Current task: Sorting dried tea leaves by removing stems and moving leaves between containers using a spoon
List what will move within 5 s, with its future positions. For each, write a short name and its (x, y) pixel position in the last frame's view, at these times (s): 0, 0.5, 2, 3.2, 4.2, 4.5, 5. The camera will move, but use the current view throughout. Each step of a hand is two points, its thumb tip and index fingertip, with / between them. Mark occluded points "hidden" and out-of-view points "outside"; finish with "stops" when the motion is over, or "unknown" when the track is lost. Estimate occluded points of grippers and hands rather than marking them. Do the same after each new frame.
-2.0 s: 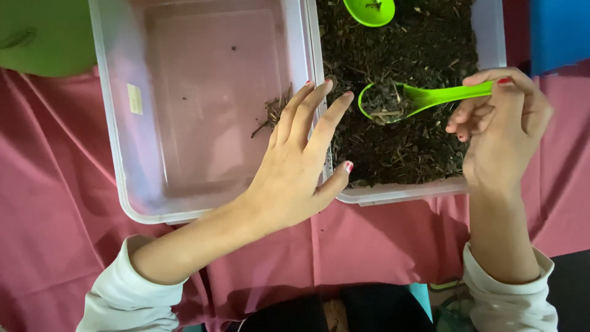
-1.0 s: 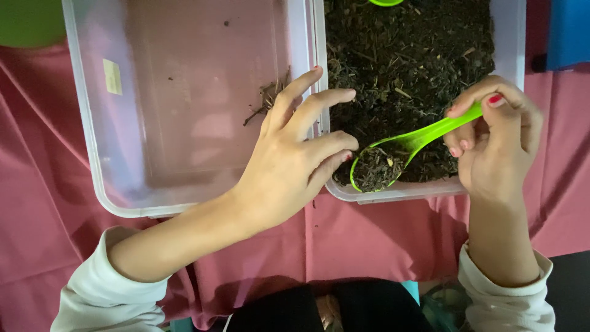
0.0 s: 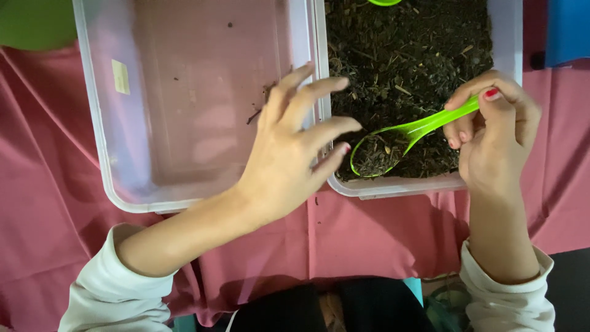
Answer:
lime green plastic spoon: (415, 130) (410, 128) (386, 135) (411, 116) (417, 126) stops
left hand: (345, 143)/(354, 130) (356, 131)/(362, 120) (379, 130)/(372, 146) (270, 111)/(274, 119) (368, 114)/(377, 114) (358, 128)/(391, 121) (369, 129)/(375, 132)
right hand: (483, 87)/(458, 106) (481, 89)/(453, 106) (463, 125)/(432, 128) (505, 108)/(496, 94) (512, 106)/(477, 114) stops

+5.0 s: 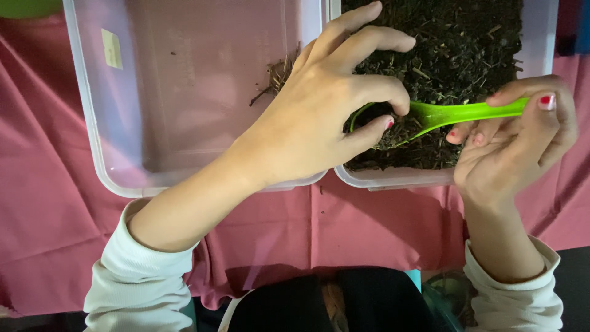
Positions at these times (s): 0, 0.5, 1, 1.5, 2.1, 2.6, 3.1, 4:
short dark tea stem: hidden (399, 107) (401, 89) hidden hidden hidden hidden hidden
left hand: (386, 117)/(392, 122) (388, 109)/(397, 104) (389, 67)/(392, 75) (247, 90)/(253, 100) (243, 106)/(281, 70) (295, 144)/(359, 61) (375, 112)/(398, 103) (376, 159)/(407, 103)
right hand: (548, 97)/(505, 105) (546, 100)/(508, 102) (543, 100)/(501, 105) (540, 104)/(499, 114) (544, 104)/(520, 106) (544, 102)/(503, 107) (553, 95)/(505, 99) (552, 93)/(501, 103)

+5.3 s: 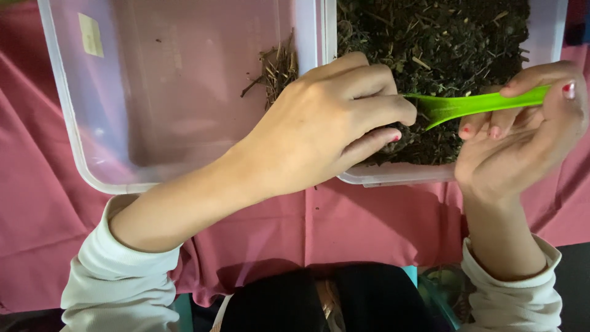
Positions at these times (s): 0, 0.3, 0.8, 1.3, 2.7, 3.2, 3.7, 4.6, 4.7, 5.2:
lime green plastic spoon: (444, 108) (448, 104) (446, 106) (443, 105) (461, 120) (479, 119) (474, 116) (453, 114) stops
small pale tea stem: hidden hidden hidden hidden hidden hidden (443, 144) (438, 133) (437, 132) (433, 124)
left hand: (399, 127)/(405, 118) (402, 122)/(415, 110) (390, 157)/(407, 107) (397, 160)/(411, 106) (426, 125)/(426, 134) (448, 110)/(433, 118) (427, 116)/(422, 128) (427, 107)/(428, 112) (424, 110)/(425, 114) (424, 129)/(409, 130)
right hand: (564, 88)/(513, 93) (568, 86)/(516, 95) (565, 89)/(514, 91) (563, 85)/(510, 90) (557, 85)/(495, 104) (566, 82)/(505, 106) (574, 82)/(508, 101) (571, 80)/(513, 94) (571, 78)/(517, 97) (568, 81)/(516, 99)

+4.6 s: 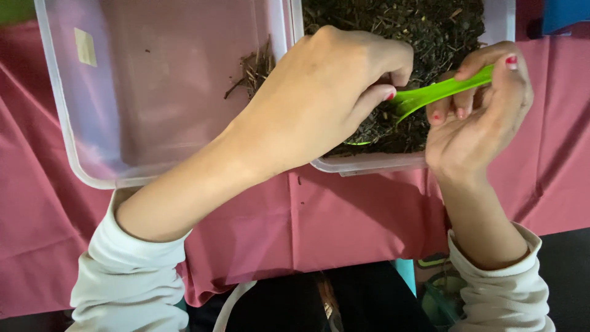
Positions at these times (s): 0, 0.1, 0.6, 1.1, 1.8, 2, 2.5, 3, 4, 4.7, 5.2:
lime green plastic spoon: (415, 100) (416, 98) (415, 100) (414, 104) (413, 104) (412, 104) (412, 103) (410, 107) (412, 28) outside outside
small pale tea stem: (396, 114) (394, 112) (388, 104) (378, 93) hidden hidden hidden hidden hidden hidden hidden
left hand: (383, 90)/(382, 93) (382, 93)/(378, 94) (382, 110)/(367, 110) (352, 87)/(358, 96) (222, 95)/(224, 95) (246, 76)/(230, 83) (335, 104)/(372, 99) (348, 106)/(372, 97) (303, 69)/(303, 70) (300, 79)/(304, 68) (306, 84)/(309, 78)
right hand: (508, 59)/(466, 78) (508, 57)/(469, 80) (508, 61)/(468, 82) (504, 62)/(469, 85) (508, 61)/(471, 82) (506, 61)/(471, 82) (511, 60)/(470, 83) (508, 66)/(467, 84) (441, 48)/(426, 54) outside unknown

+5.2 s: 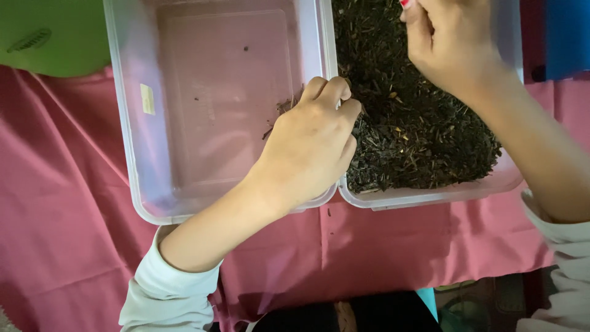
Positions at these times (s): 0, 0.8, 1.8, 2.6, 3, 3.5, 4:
lime green plastic spoon: (389, 5) outside (448, 73) (462, 103) (477, 110) (430, 134) (419, 145)
left hand: (343, 130)/(346, 124) (340, 130)/(343, 130) (344, 131)/(347, 125) (350, 120)/(353, 115) (371, 104)/(380, 89) (410, 141)/(411, 119) (401, 149)/(403, 143)

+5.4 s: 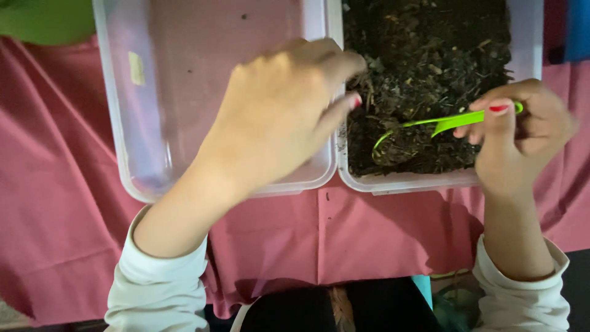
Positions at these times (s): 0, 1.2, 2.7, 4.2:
lime green plastic spoon: (441, 124) (451, 70) (555, 28) (455, 106)
left hand: (352, 96)/(355, 70) (366, 116)/(395, 89) (346, 115)/(379, 80) (347, 120)/(380, 86)
right hand: (501, 96)/(477, 102) (462, 137)/(450, 119) (576, 71)/(561, 49) (500, 79)/(465, 98)

